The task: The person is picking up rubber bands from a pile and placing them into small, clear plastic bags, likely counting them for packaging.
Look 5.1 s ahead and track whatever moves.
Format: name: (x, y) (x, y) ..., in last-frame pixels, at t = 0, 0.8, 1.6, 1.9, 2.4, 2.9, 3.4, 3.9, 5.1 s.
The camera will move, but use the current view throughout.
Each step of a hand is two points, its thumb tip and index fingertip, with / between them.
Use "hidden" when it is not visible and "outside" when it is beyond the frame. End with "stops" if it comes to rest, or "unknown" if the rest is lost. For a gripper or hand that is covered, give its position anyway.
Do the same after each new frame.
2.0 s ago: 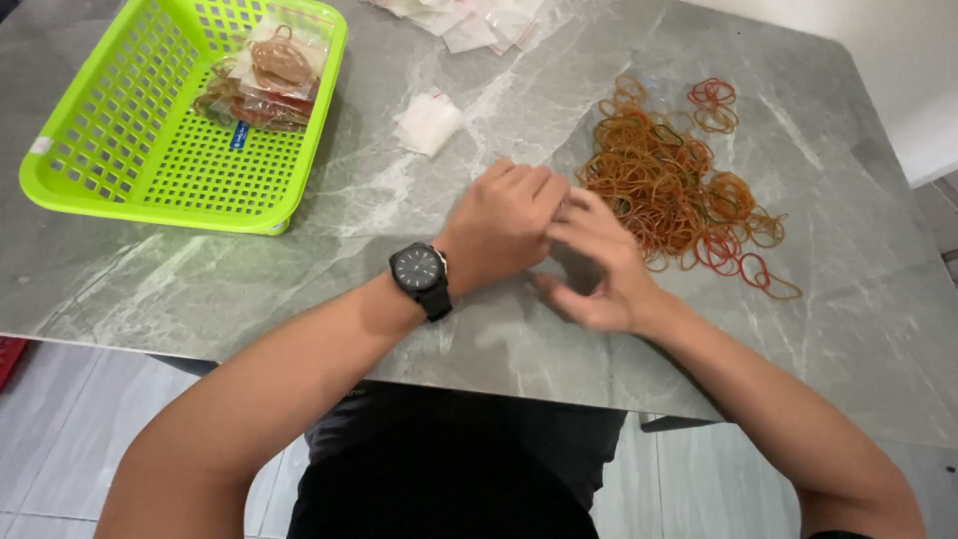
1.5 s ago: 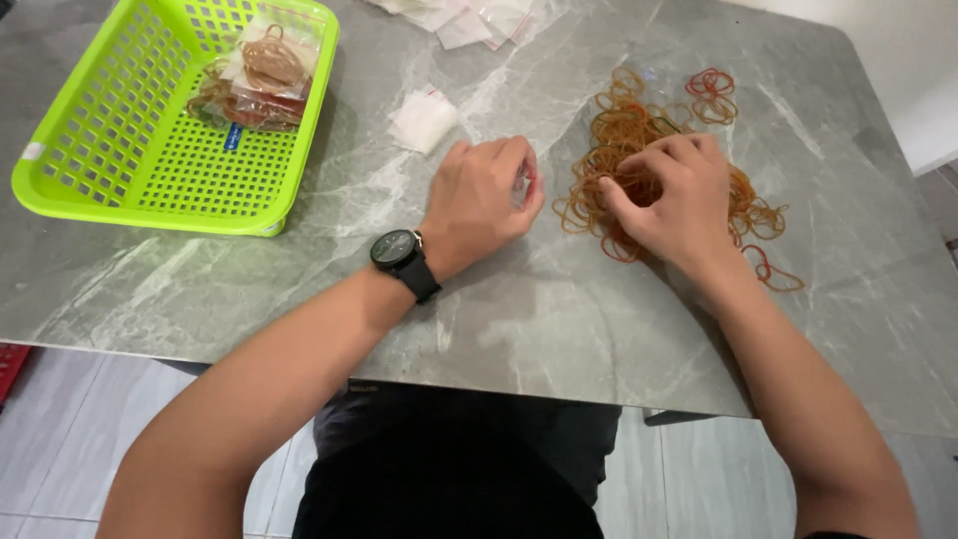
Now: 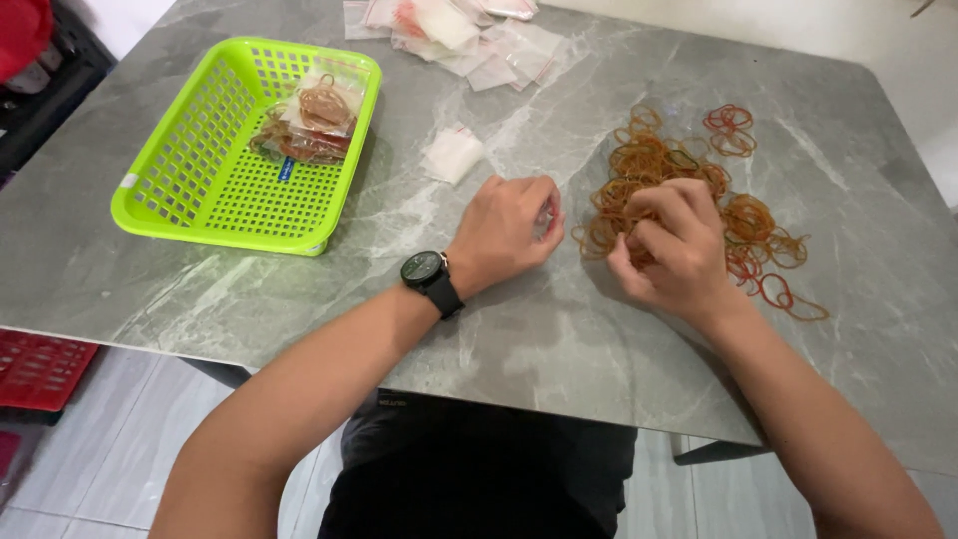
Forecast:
small clear plastic bag: (545, 219) (547, 221) (547, 221) (546, 221) (549, 220) (561, 239) (563, 237) (564, 234) (541, 209)
tan rubber band: (587, 241) (587, 241) (585, 241) (576, 229) (572, 228) hidden hidden hidden hidden
left hand: (557, 219)/(551, 212) (559, 221)/(552, 216) (559, 221)/(550, 217) (561, 222)/(551, 216) (565, 231)/(553, 219) (557, 258)/(564, 221) (570, 263)/(585, 228) (559, 253)/(565, 226) (559, 213)/(548, 207)
right hand: (623, 227)/(640, 254) (604, 221)/(596, 219) (590, 231)/(587, 230) (575, 248)/(572, 216) (578, 265)/(577, 206) (548, 295)/(546, 254) (545, 303)/(556, 276) (551, 295)/(544, 252) (578, 252)/(586, 223)

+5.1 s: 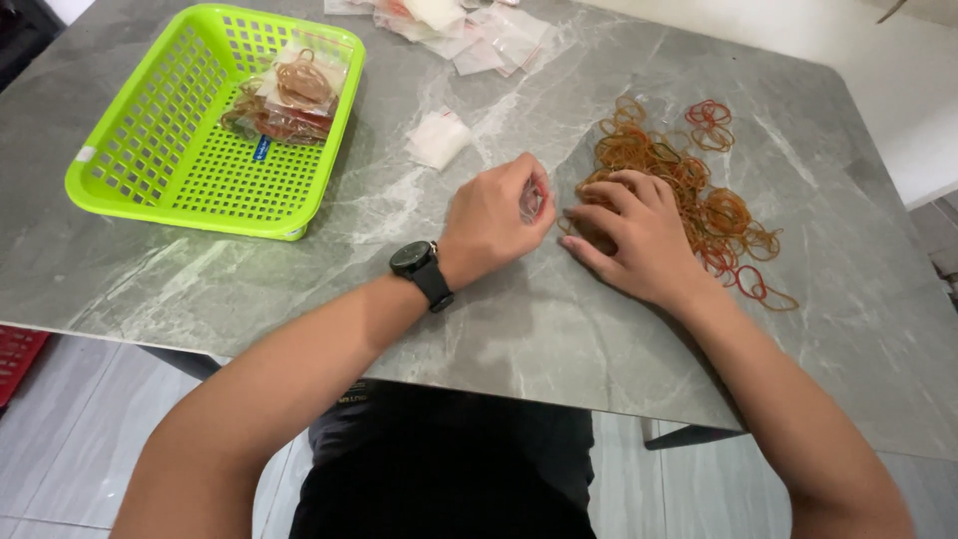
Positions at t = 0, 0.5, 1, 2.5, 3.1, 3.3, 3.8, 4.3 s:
small clear plastic bag: (531, 198) (534, 201) (535, 202) (541, 214) (551, 232) (553, 230) (544, 221) (544, 221)
left hand: (549, 202)/(539, 196) (551, 205)/(543, 199) (552, 206)/(543, 201) (556, 219)/(547, 209) (556, 229)/(556, 223) (558, 227)/(557, 220) (556, 223)/(551, 214) (560, 223)/(549, 216)
right hand: (566, 242)/(574, 214) (575, 235)/(581, 232) (590, 210)/(594, 211) (613, 198)/(603, 199) (638, 178)/(633, 170) (659, 183)/(632, 158) (629, 190)/(608, 182) (588, 215)/(573, 200)

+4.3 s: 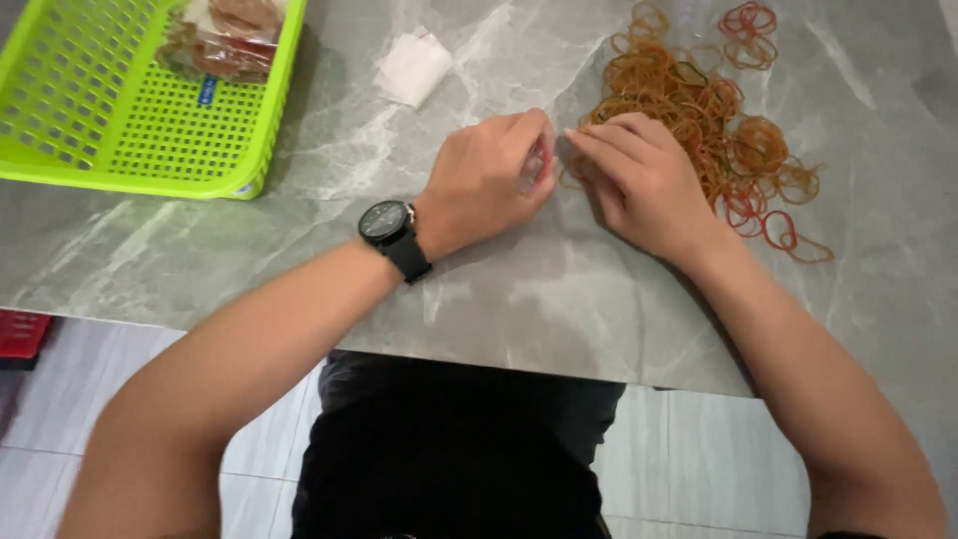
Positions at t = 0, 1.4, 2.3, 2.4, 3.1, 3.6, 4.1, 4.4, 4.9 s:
tan rubber band: (573, 171) (549, 145) (550, 169) (547, 166) hidden hidden hidden hidden hidden
left hand: (552, 165)/(539, 157) (544, 160)/(523, 152) (541, 182)/(526, 158) (543, 199)/(533, 169) (550, 218)/(570, 179) (542, 198)/(566, 155) (541, 191)/(556, 150) (543, 204)/(559, 166) (547, 188)/(557, 144)
right hand: (584, 154)/(566, 136) (563, 152)/(550, 136) (563, 157)/(549, 155) (548, 185)/(538, 181) (530, 255)/(531, 213) (530, 238)/(531, 203) (540, 226)/(532, 188) (522, 243)/(522, 205) (541, 220)/(531, 186)

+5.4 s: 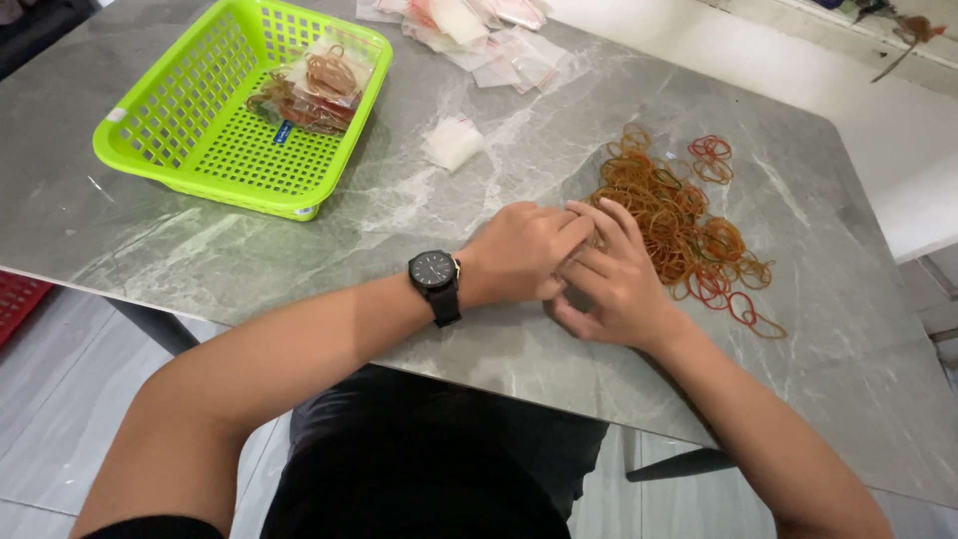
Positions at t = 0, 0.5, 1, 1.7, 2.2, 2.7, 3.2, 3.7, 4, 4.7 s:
small clear plastic bag: hidden (541, 205) (545, 216) (551, 229) (550, 232) (550, 233) (551, 233) (541, 212) (550, 218) (572, 231)
tan rubber band: hidden hidden hidden (595, 233) (583, 234) (575, 237) (566, 219) hidden hidden hidden
left hand: (560, 268)/(585, 229) (555, 209)/(548, 202) (560, 221)/(552, 210) (567, 232)/(556, 224) (566, 236)/(560, 220) (567, 236)/(560, 221) (558, 240)/(558, 220) (558, 232)/(562, 212) (552, 268)/(575, 233) (563, 247)/(575, 216)
right hand: (545, 288)/(546, 262) (631, 222)/(611, 211) (574, 250)/(579, 246) (598, 217)/(607, 220) (580, 235)/(592, 243) (582, 230)/(583, 215) (580, 256)/(567, 224) (556, 265)/(548, 223) (543, 288)/(543, 261) (566, 258)/(557, 245)

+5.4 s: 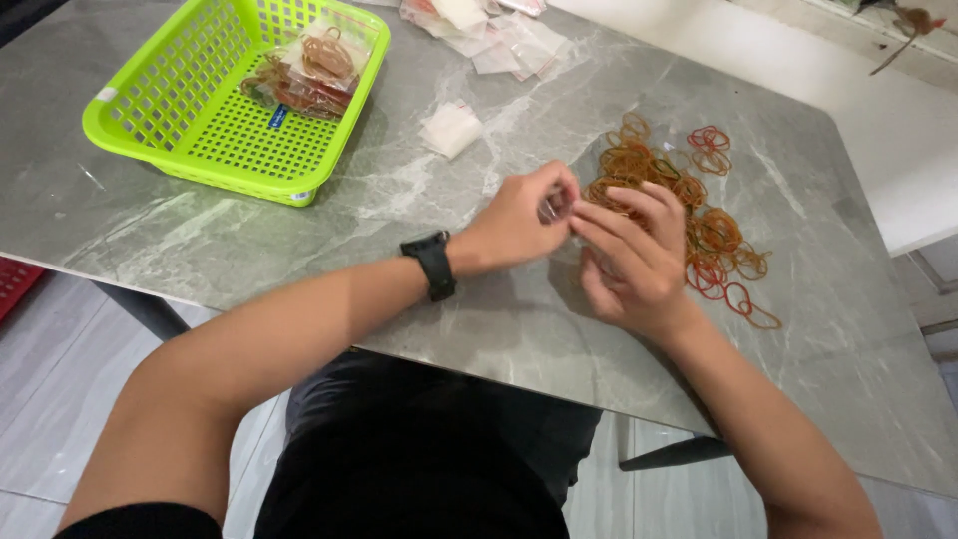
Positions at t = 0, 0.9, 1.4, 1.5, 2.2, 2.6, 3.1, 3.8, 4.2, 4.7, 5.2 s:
small clear plastic bag: (554, 205) (534, 209) (537, 178) (540, 180) (536, 177) (538, 175) (540, 176) (540, 177) (538, 176) (539, 177) (544, 197)
tan rubber band: (583, 275) (583, 275) (583, 275) (583, 275) (581, 271) (581, 267) (584, 266) (581, 276) (585, 277) (581, 280) (586, 224)
left hand: (582, 221)/(576, 198) (559, 143)/(601, 172) (577, 181)/(564, 152) (572, 183)/(563, 156) (560, 172)/(557, 165) (558, 173)/(557, 165) (559, 177)/(556, 166) (560, 177)/(557, 166) (561, 176)/(557, 166) (560, 177)/(557, 167) (575, 215)/(563, 197)
right hand: (586, 246)/(568, 223) (611, 243)/(589, 238) (618, 236)/(612, 223) (612, 248)/(607, 239) (597, 276)/(600, 270) (595, 270)/(596, 263) (596, 264)/(592, 260) (593, 271)/(583, 269) (590, 301)/(580, 272) (590, 284)/(594, 280) (590, 245)/(594, 238)

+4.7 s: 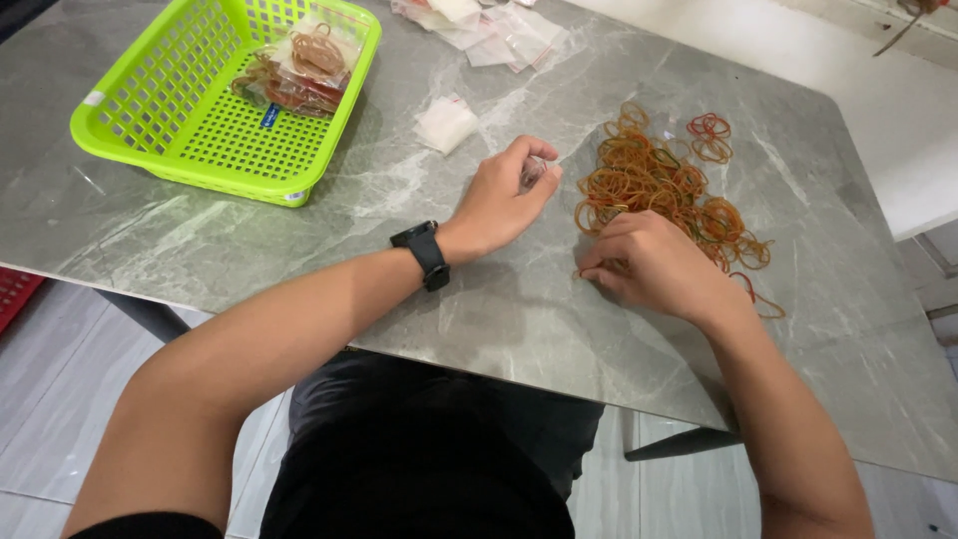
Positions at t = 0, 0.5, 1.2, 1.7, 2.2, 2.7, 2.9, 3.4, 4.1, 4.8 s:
small clear plastic bag: (534, 171) (539, 191) (564, 250) (562, 245) (562, 221) (564, 222) (562, 222) (558, 218) (563, 223) (567, 227)
tan rubber band: (579, 274) (582, 218) hidden hidden hidden hidden hidden hidden hidden hidden
left hand: (555, 170)/(552, 160) (571, 209)/(559, 191) (580, 277)/(574, 237) (564, 257)/(601, 198) (554, 246)/(588, 191) (554, 247)/(595, 177) (554, 244)/(588, 168) (560, 233)/(581, 152) (562, 253)/(627, 192) (562, 251)/(570, 215)
right hand: (588, 278)/(592, 274) (587, 239)/(591, 232) (572, 239)/(575, 236) (572, 239)/(571, 238) (577, 255)/(548, 243) (564, 273)/(544, 246) (562, 269)/(548, 244) (572, 255)/(556, 237) (544, 286)/(543, 268) (562, 263)/(560, 245)

